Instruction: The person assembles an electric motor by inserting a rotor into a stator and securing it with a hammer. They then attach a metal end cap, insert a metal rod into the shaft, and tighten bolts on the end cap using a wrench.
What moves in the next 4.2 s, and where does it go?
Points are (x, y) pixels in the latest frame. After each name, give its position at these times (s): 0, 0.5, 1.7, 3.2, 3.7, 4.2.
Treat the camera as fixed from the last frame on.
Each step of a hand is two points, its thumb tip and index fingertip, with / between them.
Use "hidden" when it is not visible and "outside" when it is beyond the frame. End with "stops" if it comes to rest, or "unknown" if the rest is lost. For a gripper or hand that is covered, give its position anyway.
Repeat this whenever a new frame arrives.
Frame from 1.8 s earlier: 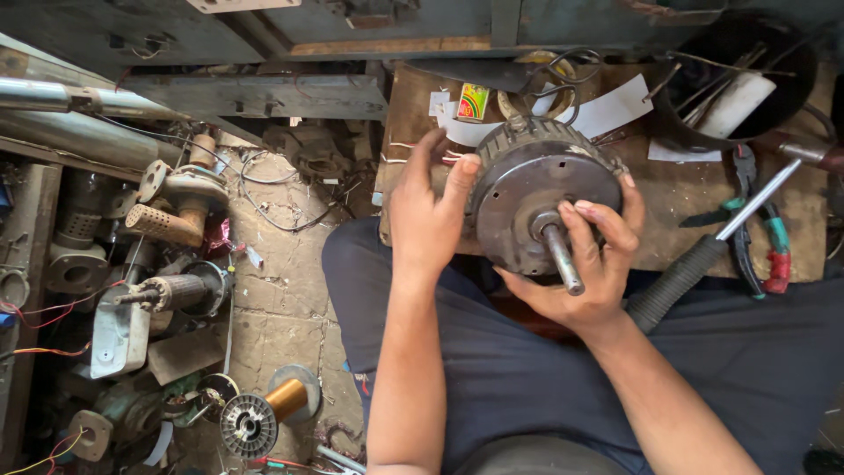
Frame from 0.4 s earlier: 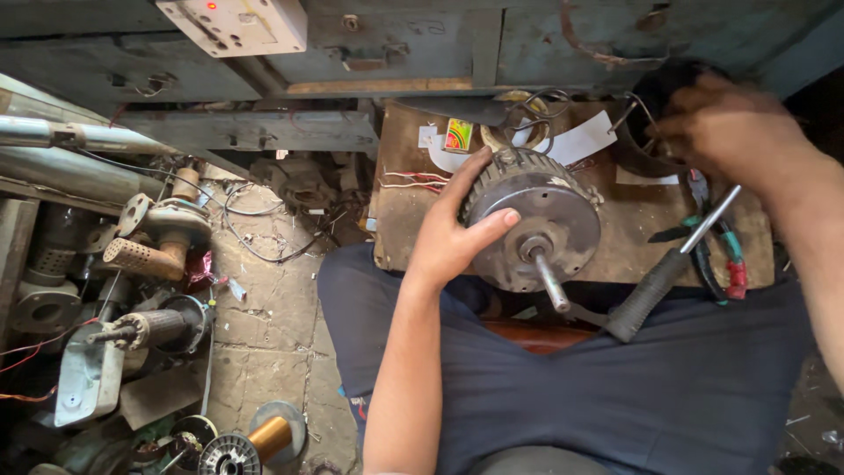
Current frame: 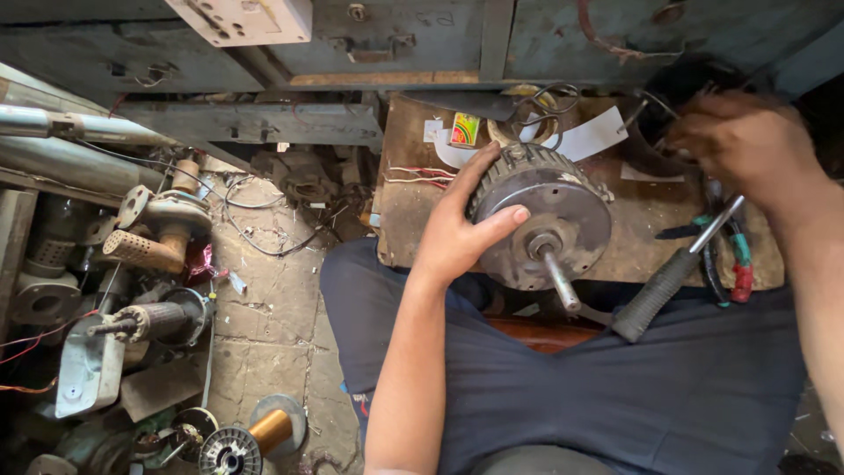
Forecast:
grey electric motor: (538, 215) (538, 215) (521, 219) stops
long thin metal bolt: hidden hidden (519, 167) (504, 158) (517, 163) (507, 162)
left hand: (522, 215)/(495, 148) (523, 220)/(496, 148) (519, 213)/(489, 147) (436, 145)/(449, 117) (449, 137)/(453, 112) (414, 138)/(438, 139)
right hand: (693, 148)/(677, 131) (633, 159)/(657, 142) (553, 169)/(557, 160) (564, 178)/(569, 169) (575, 178)/(575, 171) (576, 177)/(579, 169)

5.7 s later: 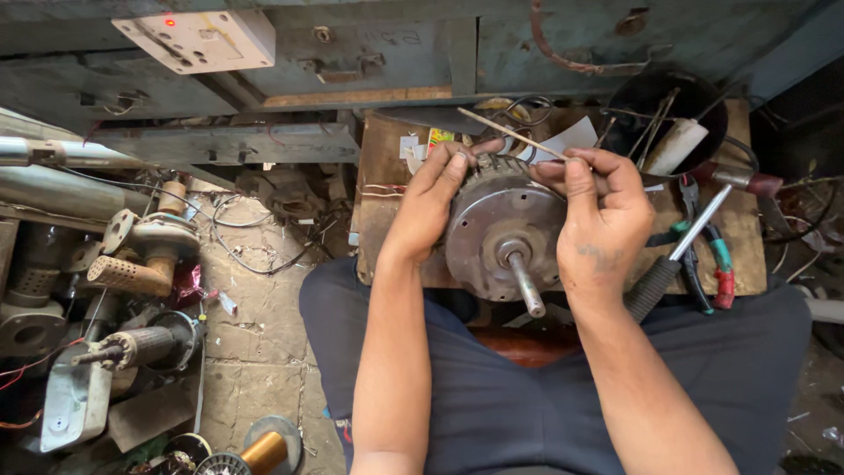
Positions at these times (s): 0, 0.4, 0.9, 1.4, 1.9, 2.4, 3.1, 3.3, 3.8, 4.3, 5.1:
grey electric motor: (506, 224) (507, 225) (511, 226) (515, 225) (515, 226) (516, 224) (512, 226) (512, 227) (505, 236) (527, 243) (539, 246)
long thin metal bolt: (516, 135) (514, 132) (523, 134) (604, 260) (581, 251) (560, 246) (520, 223) (525, 224) hidden hidden hidden
left hand: (459, 152)/(471, 166) (462, 153)/(474, 167) (470, 157)/(480, 165) (469, 158)/(479, 165) (469, 160)/(479, 167) (469, 158)/(479, 165) (468, 160)/(476, 168) (470, 162)/(478, 168) (479, 172)/(484, 176) (481, 215)/(485, 216) (495, 236)/(499, 234)
right hand: (574, 161)/(571, 156) (575, 158)/(572, 153) (579, 160)/(578, 156) (649, 290)/(709, 285) (610, 281)/(658, 285) (575, 264)/(609, 284) (526, 243)/(537, 243) (531, 242)/(542, 238) (518, 231)/(536, 225) (570, 243)/(583, 227) (585, 227)/(598, 229)

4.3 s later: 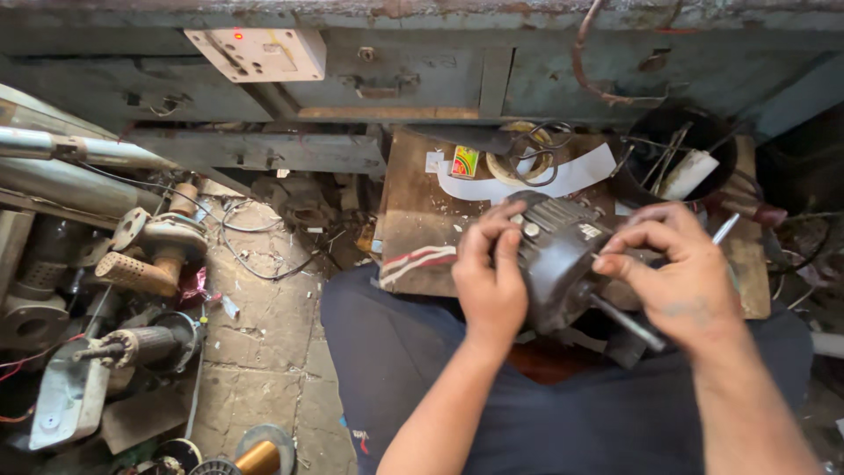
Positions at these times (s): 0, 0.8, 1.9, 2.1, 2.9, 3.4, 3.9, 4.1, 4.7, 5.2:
grey electric motor: (554, 260) (564, 263) (558, 260) (575, 269) (541, 249) (532, 268) (545, 253) (543, 256) (539, 268) (537, 267)
left hand: (514, 231)/(517, 232) (529, 251)/(532, 250) (492, 209)/(499, 205) (497, 213)/(502, 211) (528, 281)/(533, 280) (463, 234)/(466, 229) (460, 258)/(477, 241) (454, 262)/(479, 241) (524, 292)/(466, 250) (521, 293)/(470, 255)
right hand: (596, 262)/(609, 247) (611, 247)/(622, 250) (615, 242)/(627, 245) (636, 240)/(650, 247) (506, 225)/(492, 218) (504, 215)/(503, 206) (478, 265)/(463, 246) (479, 267)/(473, 253) (603, 350)/(607, 334) (569, 334)/(581, 324)

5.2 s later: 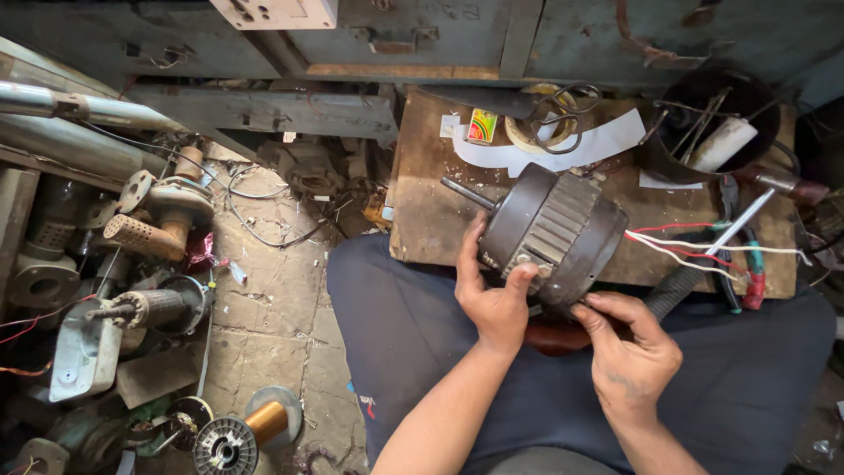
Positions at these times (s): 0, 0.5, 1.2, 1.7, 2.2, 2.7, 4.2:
right hand: (580, 308)/(593, 299) (582, 293)/(592, 302) (545, 307)/(587, 311) (544, 314)/(592, 312) (542, 308)/(586, 316) (547, 306)/(586, 314) (592, 296)/(584, 310)

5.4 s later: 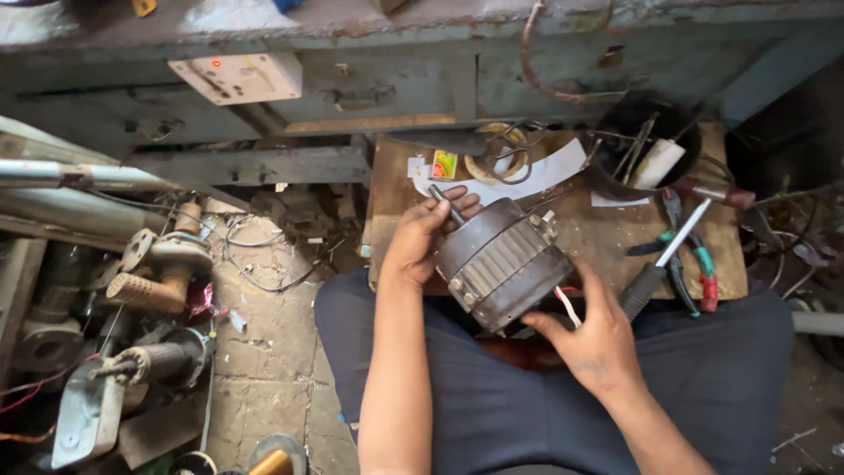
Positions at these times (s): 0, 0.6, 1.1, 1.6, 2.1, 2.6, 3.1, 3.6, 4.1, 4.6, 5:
grey electric motor: (501, 264) (498, 265) (500, 262) (532, 289) (538, 258) (526, 261) (532, 255) stops
red-tipped hammer with black grip: (661, 264) (661, 264) (661, 264) (661, 264) (655, 263) (718, 275) (635, 344) (629, 342) (676, 325) (826, 382) (649, 326)
left hand: (447, 202)/(464, 192) (440, 194)/(448, 200) (443, 193)/(451, 190) (492, 210)/(504, 207) (543, 235)/(553, 214) (551, 250)/(514, 231) (506, 238)/(482, 210) (515, 235)/(480, 208) (510, 232)/(481, 210) (509, 227)/(483, 207) (514, 232)/(487, 210)
right hand: (526, 320)/(580, 256) (524, 319)/(577, 270) (521, 325)/(580, 270) (521, 358)/(594, 296) (624, 294)/(669, 274) (684, 315)/(714, 270) (636, 391)/(637, 347) (642, 371)/(644, 344) (674, 364)/(672, 345) (721, 387)/(720, 367) (661, 341)/(683, 329)

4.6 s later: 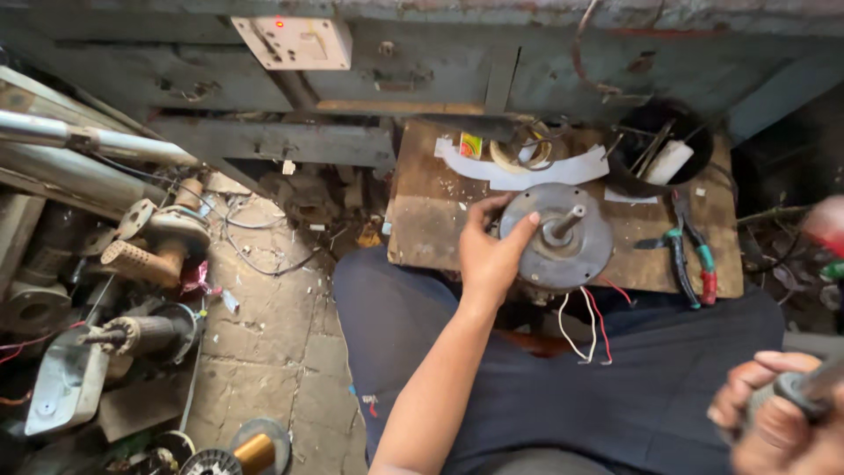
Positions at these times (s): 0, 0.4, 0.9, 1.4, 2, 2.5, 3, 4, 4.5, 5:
red-tipped hammer with black grip: (820, 369) (659, 318) (714, 317) (731, 341) (683, 325) (689, 250) stops
left hand: (532, 219)/(507, 200) (536, 224)/(509, 203) (531, 217)/(503, 197) (571, 234)/(583, 190) (605, 246)/(560, 196) (534, 131)/(580, 127) (578, 314)/(532, 226) (544, 186)/(532, 135) (525, 119)/(564, 102) (537, 169)/(545, 128)
right hand: (717, 379)/(716, 362) (663, 337)/(682, 328) (715, 340)/(702, 331) (723, 368)/(703, 353) (665, 353)/(690, 336) (636, 271)/(623, 227) (656, 115)/(620, 61) (606, 160)/(552, 117) (651, 263)/(581, 200) (606, 194)/(576, 136)

